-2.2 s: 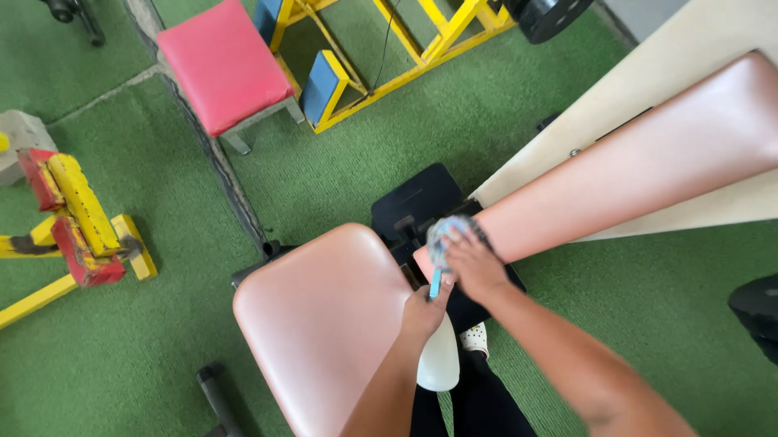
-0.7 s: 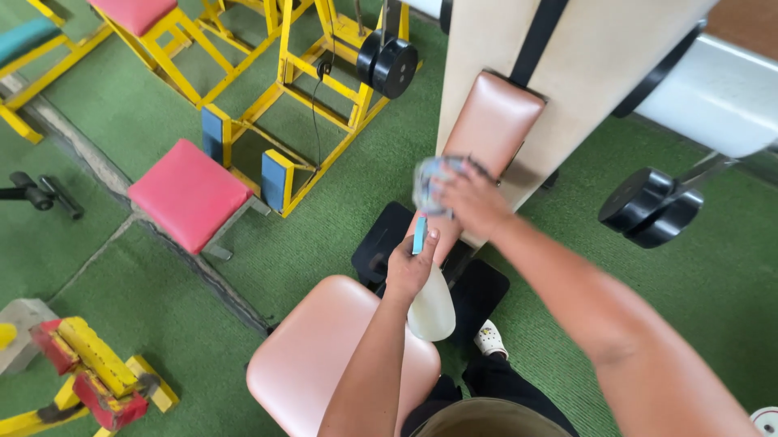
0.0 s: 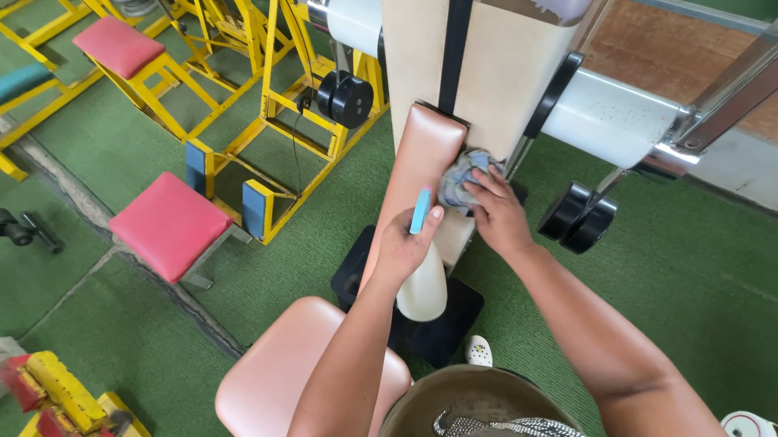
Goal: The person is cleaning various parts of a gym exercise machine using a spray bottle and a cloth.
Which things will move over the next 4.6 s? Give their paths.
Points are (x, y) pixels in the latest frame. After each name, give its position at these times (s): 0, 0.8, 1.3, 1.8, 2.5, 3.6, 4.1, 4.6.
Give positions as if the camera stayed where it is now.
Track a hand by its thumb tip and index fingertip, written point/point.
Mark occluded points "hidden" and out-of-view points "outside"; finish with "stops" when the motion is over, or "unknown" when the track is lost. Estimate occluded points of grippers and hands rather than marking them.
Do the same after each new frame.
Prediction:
white spray bottle with blue trigger head: (422, 269) (486, 201) (487, 179) (493, 158) (453, 143) (415, 151) (414, 114) (386, 144)
blue-gray cleaning cloth: (468, 178) (534, 40) outside (515, 83) (494, 62) (499, 46) outside (417, 50)
left hand: (438, 212)/(429, 225) (505, 135)/(489, 146) (496, 110)/(482, 124) (519, 88)/(497, 111) (471, 80)/(460, 95) (444, 97)/(438, 102) (422, 41)/(422, 67) (389, 78)/(393, 100)
right hand: (476, 208)/(466, 187) (524, 78)/(509, 55) (509, 34)/(506, 11) (514, 126)/(503, 105) (500, 103)/(483, 77) (496, 70)/(469, 45) outside (416, 84)/(407, 66)

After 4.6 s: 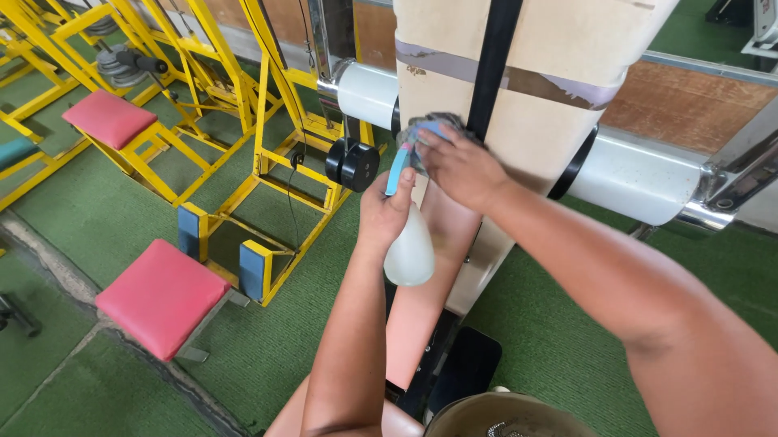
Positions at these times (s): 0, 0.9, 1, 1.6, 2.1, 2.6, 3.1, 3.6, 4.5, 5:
white spray bottle with blue trigger head: (408, 237) (398, 237) (399, 235) (416, 185) (401, 86) (454, 42) (454, 27) (448, 16) (475, 5) (465, 10)
blue-gray cleaning cloth: (433, 137) (422, 88) (438, 141) (450, 61) outside outside outside outside outside outside
left hand: (410, 172)/(410, 188) (396, 174)/(400, 187) (401, 171)/(403, 186) (424, 112)/(425, 127) outside/(406, 11) outside outside outside outside outside
right hand: (434, 171)/(422, 152) (428, 136)/(416, 117) (447, 176)/(443, 171) (452, 98)/(443, 82) outside (477, 14)/(470, 10) outside outside outside (517, 1)/(492, 7)

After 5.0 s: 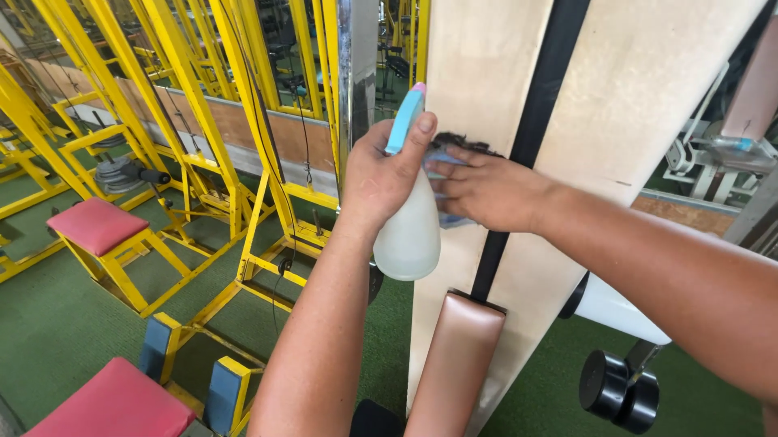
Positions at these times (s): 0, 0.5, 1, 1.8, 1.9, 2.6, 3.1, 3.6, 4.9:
white spray bottle with blue trigger head: (408, 216) (421, 211) (415, 208) (456, 184) (458, 185) (456, 193) (453, 205) (433, 227) (533, 284)
blue-gray cleaning cloth: (452, 168) (483, 85) outside outside (620, 16) outside outside (533, 213) outside
left hand: (430, 119)/(417, 141) (440, 108)/(429, 137) (441, 109)/(434, 139) (501, 64)/(491, 96) (495, 59)/(493, 98) (508, 66)/(500, 99) (513, 81)/(498, 114) (465, 111)/(459, 149) (595, 108)/(499, 172)

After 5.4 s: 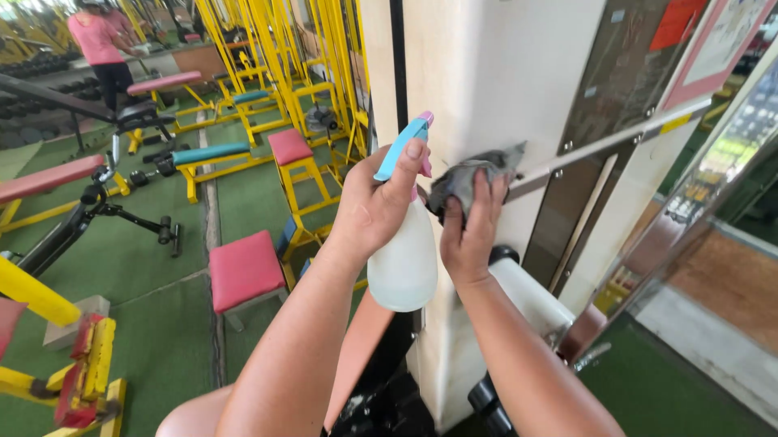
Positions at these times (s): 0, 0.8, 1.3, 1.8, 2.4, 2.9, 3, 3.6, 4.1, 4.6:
white spray bottle with blue trigger head: (404, 243) (362, 365) (366, 403) (402, 407) (414, 414) (398, 405) (397, 405) (400, 407) (410, 410) (386, 376)
blue-gray cleaning cloth: (474, 180) (462, 237) (485, 282) (461, 284) (479, 281) (498, 273) (489, 292) (488, 287) (523, 284) (518, 313)
left hand: (418, 146)/(425, 172) (381, 284)/(396, 300) (390, 332)/(402, 348) (410, 332)/(420, 340) (418, 334)/(429, 346) (417, 329)/(425, 346) (419, 334)/(426, 351) (420, 341)/(433, 353) (433, 340)/(442, 355) (417, 316)/(431, 329)
right hand: (462, 192)/(489, 163) (459, 254)/(479, 230) (469, 312)/(473, 276) (451, 320)/(442, 287) (472, 308)/(477, 270) (487, 307)/(504, 267) (475, 321)/(494, 278) (469, 321)/(492, 275) (516, 294)/(526, 292) (473, 334)/(504, 311)

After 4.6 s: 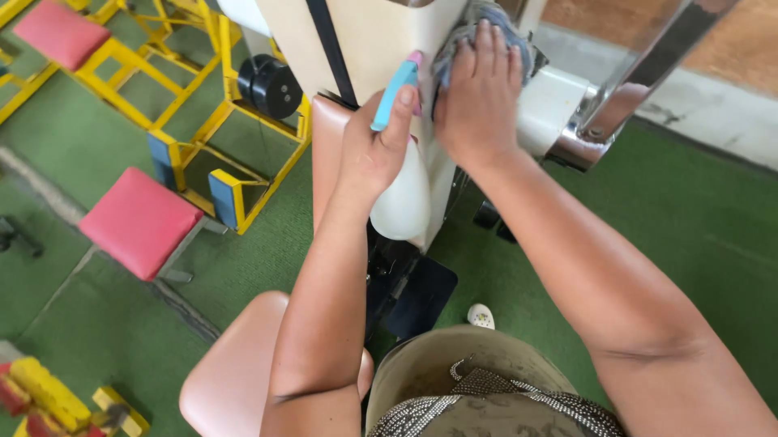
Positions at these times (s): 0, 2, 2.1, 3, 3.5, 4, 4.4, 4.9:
white spray bottle with blue trigger head: (402, 180) (345, 170) (345, 178) (328, 173) (306, 165) (314, 178) (321, 196) (378, 224)
blue-gray cleaning cloth: (486, 42) hidden (469, 97) (421, 82) (433, 95) (443, 106) (439, 96) (483, 111)
left hand: (407, 91)/(417, 109) (379, 116)/(396, 124) (381, 123)/(394, 130) (351, 111)/(370, 124) (319, 100)/(344, 107) (344, 120)/(361, 126) (347, 138)/(362, 140) (415, 175)/(425, 168)

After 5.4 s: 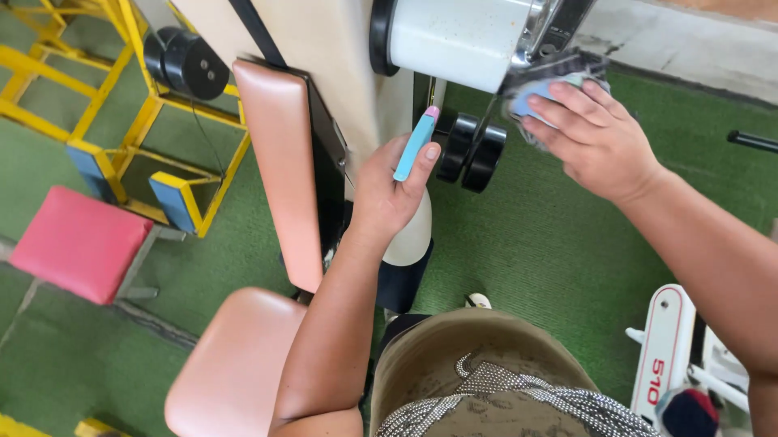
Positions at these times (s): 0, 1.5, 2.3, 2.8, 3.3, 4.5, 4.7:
white spray bottle with blue trigger head: (410, 216) (451, 239) (441, 234) (463, 243) (490, 270) (429, 332) (440, 338)
blue-gray cleaning cloth: (553, 92) (485, 126) (487, 162) (495, 159) (486, 173) (451, 253) (484, 229)
left hand: (434, 148)/(423, 154) (465, 177)/(445, 172) (459, 172)/(446, 168) (480, 181)/(461, 184) (489, 212)/(466, 211) (419, 275)/(406, 272) (436, 279)/(422, 272)
right hand: (550, 138)/(524, 124) (488, 116)/(481, 101) (510, 166)/(506, 141) (501, 166)/(503, 138) (499, 191)/(488, 174) (440, 281)/(432, 272) (474, 249)/(460, 248)

